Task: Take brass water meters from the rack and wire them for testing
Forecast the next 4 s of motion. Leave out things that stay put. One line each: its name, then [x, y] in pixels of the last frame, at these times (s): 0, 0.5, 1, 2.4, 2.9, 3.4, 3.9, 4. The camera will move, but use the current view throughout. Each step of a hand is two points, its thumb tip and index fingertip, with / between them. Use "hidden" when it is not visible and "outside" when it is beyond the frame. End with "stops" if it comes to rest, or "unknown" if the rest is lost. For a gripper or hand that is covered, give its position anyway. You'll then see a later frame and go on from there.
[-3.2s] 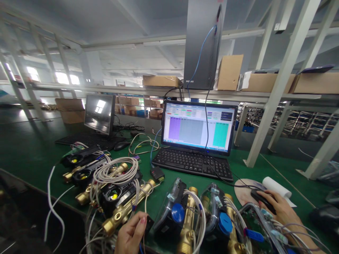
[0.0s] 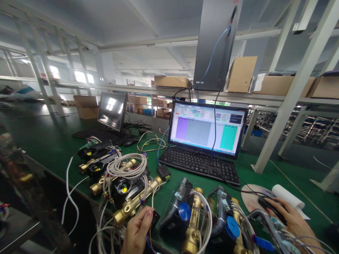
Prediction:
small black test connector: [155, 218] [155, 218] [155, 218] [152, 216] [152, 211] [162, 209] [165, 212] [165, 212]
grey meter cable with wire ends: [210, 221] [210, 221] [210, 221] [210, 221] [181, 251] [184, 247] outside outside
left hand: [152, 212]/[151, 225] [152, 212]/[151, 224] [151, 212]/[152, 223] [151, 209]/[149, 224] [148, 207]/[153, 215] [160, 217]/[167, 208] [161, 219]/[167, 205] [161, 219]/[167, 205]

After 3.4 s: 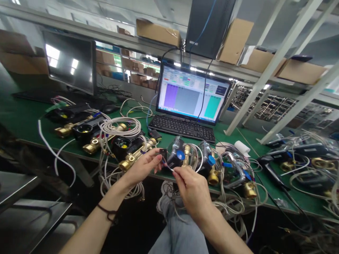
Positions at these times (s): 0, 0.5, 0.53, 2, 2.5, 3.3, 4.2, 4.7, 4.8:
small black test connector: [163, 154] [164, 157] [164, 157] [176, 135] stops
grey meter cable with wire ends: [179, 174] [177, 181] [177, 181] [196, 186] stops
grey meter cable with wire ends: hidden hidden hidden [226, 187] [226, 187] [226, 187] [226, 187] [225, 196] [226, 194]
left hand: [164, 157]/[166, 154] [163, 160]/[164, 154] [163, 160]/[165, 154] [177, 139]/[174, 132] stops
right hand: [175, 173]/[171, 172] [177, 181]/[173, 182] [178, 181]/[173, 181] [227, 162]/[224, 161] [223, 161]/[225, 162] [205, 167]/[202, 153] [219, 164]/[213, 151] [227, 200]/[225, 198] [228, 198]/[225, 195]

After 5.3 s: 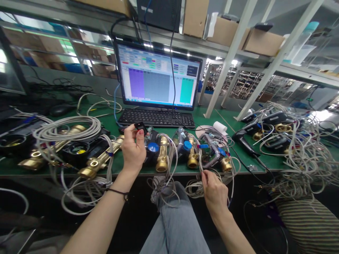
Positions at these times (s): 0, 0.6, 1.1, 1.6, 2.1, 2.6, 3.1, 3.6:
small black test connector: [140, 128] [137, 127] [130, 131] [128, 138] [123, 151] [123, 156] stops
grey meter cable with wire ends: [202, 172] [208, 172] [209, 161] [186, 192] [144, 180] [139, 173] [138, 169] [138, 168]
left hand: [142, 131]/[138, 126] [140, 130]/[137, 125] [131, 133]/[130, 130] [130, 141]/[129, 139] [124, 155]/[125, 151] [123, 159]/[122, 154] [125, 160]/[123, 154] [126, 161]/[123, 154]
right hand: [204, 175]/[203, 173] [207, 174]/[208, 175] [214, 165]/[215, 160] [187, 195]/[178, 186] [141, 183]/[139, 188] [135, 170]/[140, 185] [135, 168]/[141, 182] [136, 165]/[138, 175]

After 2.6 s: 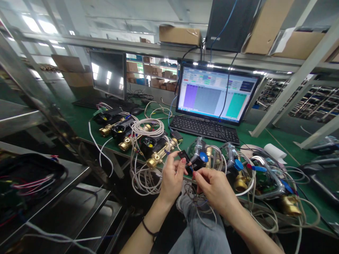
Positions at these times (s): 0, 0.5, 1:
right hand: [194, 173]/[196, 188] [193, 170]/[195, 185] [193, 168]/[193, 178]

